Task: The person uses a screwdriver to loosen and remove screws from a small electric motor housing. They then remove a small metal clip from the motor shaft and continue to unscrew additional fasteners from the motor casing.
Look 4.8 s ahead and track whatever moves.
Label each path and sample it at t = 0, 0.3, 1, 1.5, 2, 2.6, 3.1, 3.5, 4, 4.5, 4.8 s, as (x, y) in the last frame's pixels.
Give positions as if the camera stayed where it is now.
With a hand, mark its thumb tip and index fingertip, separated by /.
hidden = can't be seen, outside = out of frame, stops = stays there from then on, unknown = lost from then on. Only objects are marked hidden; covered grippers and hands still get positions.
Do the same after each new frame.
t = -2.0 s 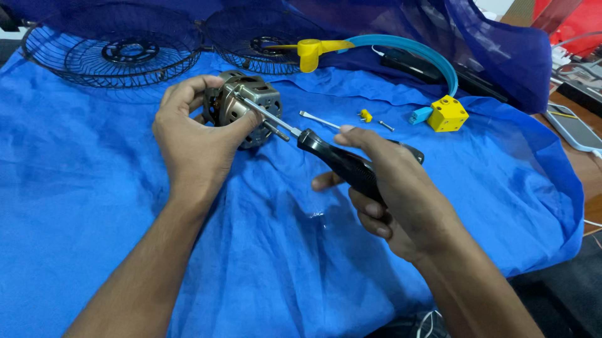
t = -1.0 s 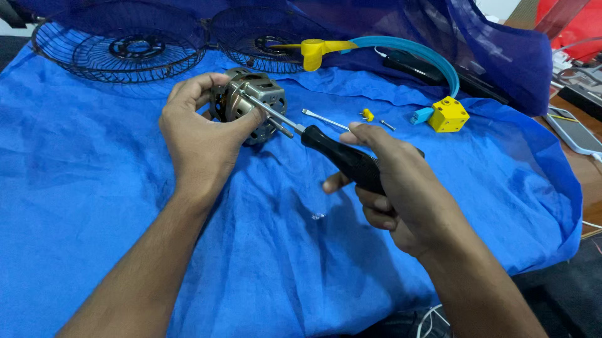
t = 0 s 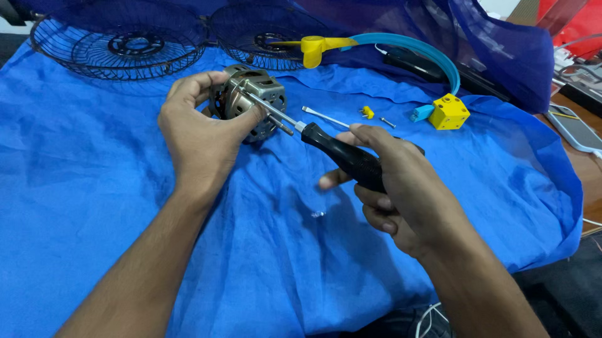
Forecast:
large black-handled screwdriver: (322, 140) (329, 130) (328, 132) (326, 133) (332, 130) (321, 132) (321, 140) (317, 138) (320, 137) (311, 149) (320, 145)
right hand: (353, 130)/(341, 143) (347, 146)/(359, 121) (346, 140)/(348, 134) (343, 149)/(349, 135) (349, 136)/(350, 127) (334, 149)/(338, 140) (352, 139)/(336, 160) (346, 141)/(345, 168) (354, 129)/(348, 163) (325, 159)/(332, 170) (356, 140)/(338, 155)

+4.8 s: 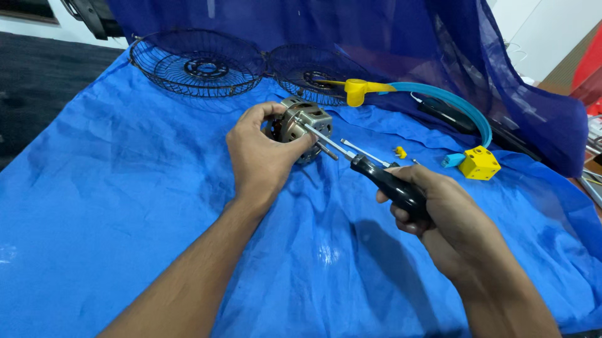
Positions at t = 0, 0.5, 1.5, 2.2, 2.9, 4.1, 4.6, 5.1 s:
right hand: (403, 168)/(384, 180) (395, 170)/(376, 181) (394, 168)/(380, 164) (386, 175)/(388, 160) (383, 174)/(374, 167) (369, 178)/(370, 169) (381, 177)/(374, 168) (375, 179)/(370, 173)

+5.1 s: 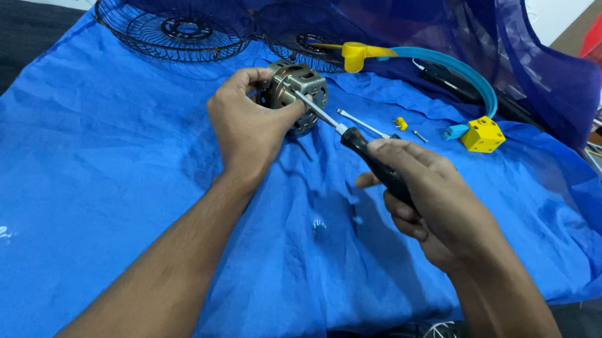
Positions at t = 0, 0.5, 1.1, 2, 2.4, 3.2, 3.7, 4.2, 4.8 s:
large black-handled screwdriver: (358, 146) (361, 143) (360, 141) (364, 139) (366, 143) (365, 137) (368, 136) (359, 149) (359, 149)
left hand: (303, 96)/(270, 73) (300, 98)/(273, 81) (299, 99)/(271, 77) (304, 97)/(270, 75) (302, 98)/(272, 82) (305, 100)/(261, 73) (303, 97)/(265, 83) (301, 101)/(269, 95) (297, 103)/(273, 104)
right hand: (377, 157)/(370, 150) (388, 141)/(377, 153) (392, 140)/(376, 138) (391, 141)/(390, 138) (399, 135)/(385, 148) (392, 153)/(399, 133) (386, 160)/(398, 128) (387, 144)/(374, 159) (386, 141)/(370, 156)

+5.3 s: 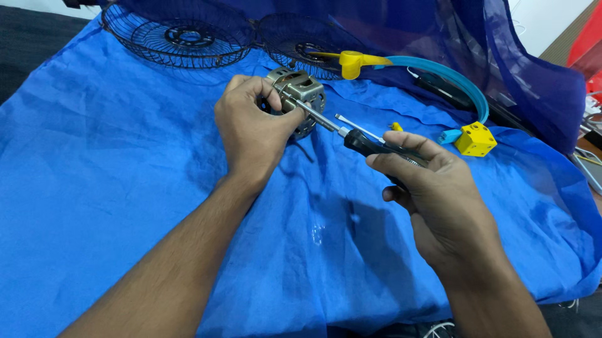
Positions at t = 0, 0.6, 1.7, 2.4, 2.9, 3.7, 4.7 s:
right hand: (373, 159)/(384, 139) (393, 145)/(377, 140) (392, 146)/(392, 128) (377, 161)/(387, 133) (377, 157)/(385, 134) (388, 139)/(376, 149) (389, 148)/(378, 152)

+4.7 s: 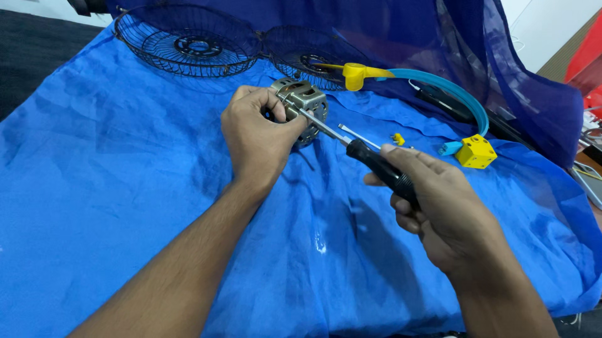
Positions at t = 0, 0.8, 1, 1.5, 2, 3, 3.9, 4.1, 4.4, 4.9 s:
large black-handled screwdriver: (364, 155) (360, 160) (362, 157) (360, 157) (362, 159) (373, 172) hidden hidden hidden (410, 207)
metal electric fan motor: (298, 111) (298, 112) (298, 113) (299, 113) (298, 112) (299, 116) (299, 120) (302, 123) stops
silver motor housing screw: (296, 108) (296, 108) (296, 108) (296, 108) (296, 108) (296, 108) (298, 122) (306, 123) (310, 123) (310, 118)
left hand: (301, 116)/(279, 123) (300, 116)/(279, 125) (300, 117)/(281, 123) (300, 118)/(281, 125) (299, 120)/(280, 125) (313, 121)/(277, 101) (306, 134)/(290, 107) (295, 110)/(287, 90) (289, 107)/(280, 94) (292, 93)/(286, 87)
right hand: (389, 156)/(378, 160) (379, 154)/(371, 159) (366, 173)/(382, 144) (372, 164)/(382, 151) (373, 166)/(388, 144) (379, 184)/(392, 168) (308, 121)/(312, 109) (316, 123)/(320, 117) (320, 121)/(321, 116) (314, 114)/(314, 108)

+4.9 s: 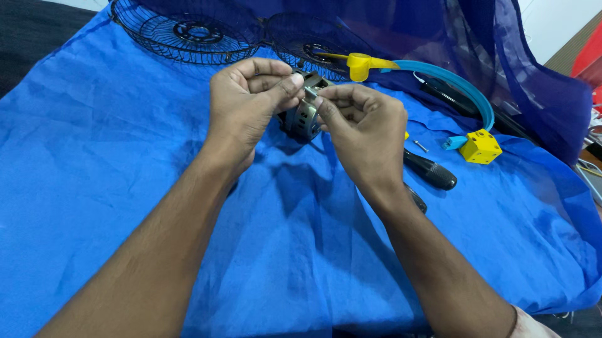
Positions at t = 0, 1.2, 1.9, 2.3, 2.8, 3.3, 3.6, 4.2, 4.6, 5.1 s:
silver motor housing screw: (311, 97) (323, 98) (320, 97) (336, 98) (329, 93) (326, 89) (325, 90) (329, 89) (329, 89) (324, 92)
left hand: (297, 78)/(290, 72) (311, 94)/(308, 87) (312, 85)/(317, 93) (324, 101)/(329, 87) (321, 99)/(322, 83) (313, 89)/(314, 77) (316, 94)/(316, 78) (313, 91)/(314, 82) (314, 88)/(314, 82) (313, 90)/(315, 89)
right hand: (319, 99)/(319, 93) (327, 100)/(331, 89) (330, 96)/(331, 90) (348, 79)/(338, 113) (344, 83)/(335, 102) (342, 82)/(334, 93) (337, 88)/(331, 94) stops

